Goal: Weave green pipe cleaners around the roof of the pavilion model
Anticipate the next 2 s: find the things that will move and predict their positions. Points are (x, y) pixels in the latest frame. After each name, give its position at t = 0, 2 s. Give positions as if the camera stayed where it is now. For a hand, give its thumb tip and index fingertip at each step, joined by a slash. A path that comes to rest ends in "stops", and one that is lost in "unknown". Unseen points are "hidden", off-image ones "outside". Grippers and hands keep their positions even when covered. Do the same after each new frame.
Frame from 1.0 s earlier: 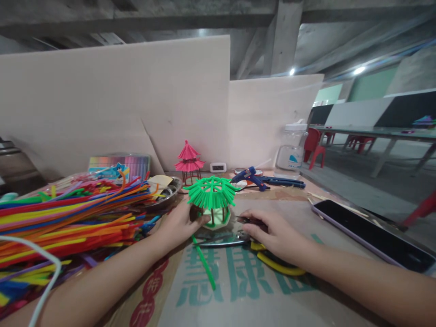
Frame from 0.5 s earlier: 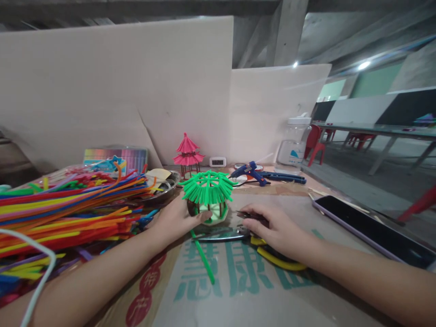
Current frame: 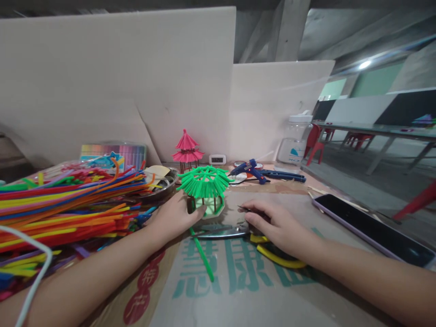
green pipe-cleaner pavilion model: (205, 190) (215, 199)
small metal thread snips: (247, 210) (261, 199)
left hand: (206, 204)/(204, 192) (210, 212)/(219, 200)
right hand: (244, 214)/(237, 214) (247, 205)/(246, 208)

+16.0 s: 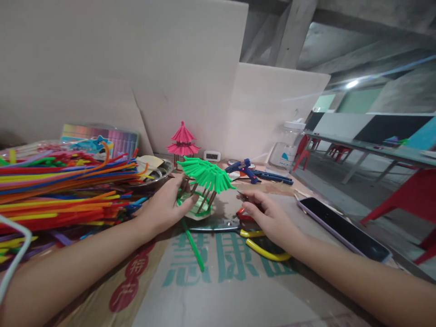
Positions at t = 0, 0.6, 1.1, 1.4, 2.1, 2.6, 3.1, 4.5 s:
left hand: (196, 194)/(192, 185) (198, 197)/(194, 178) stops

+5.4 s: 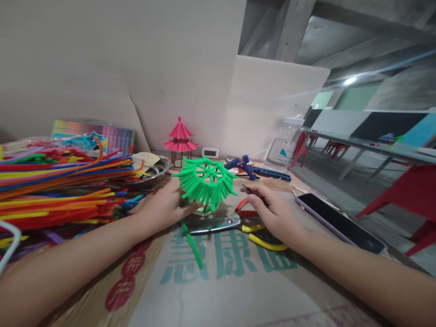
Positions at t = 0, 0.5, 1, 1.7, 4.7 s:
green pipe-cleaner pavilion model: (206, 185) (203, 188) (201, 186) (201, 186) (198, 181)
small metal thread snips: (247, 190) (245, 189) (240, 193) stops
left hand: (202, 201)/(200, 189) (203, 202)/(202, 190) (203, 202)/(200, 185) (204, 202)/(201, 185) (191, 198)/(198, 190)
right hand: (248, 195)/(240, 195) (247, 193)/(238, 192) (239, 199)/(232, 194) (236, 204)/(229, 199) (241, 200)/(233, 204)

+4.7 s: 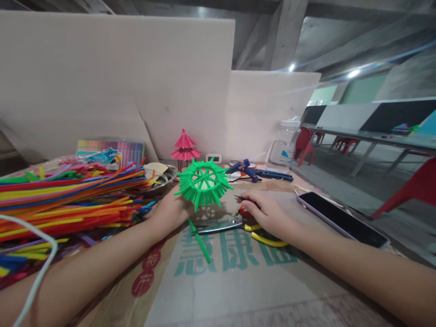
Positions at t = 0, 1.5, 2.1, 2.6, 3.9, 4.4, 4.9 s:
right hand: (243, 201)/(237, 205) (249, 193)/(241, 201) stops

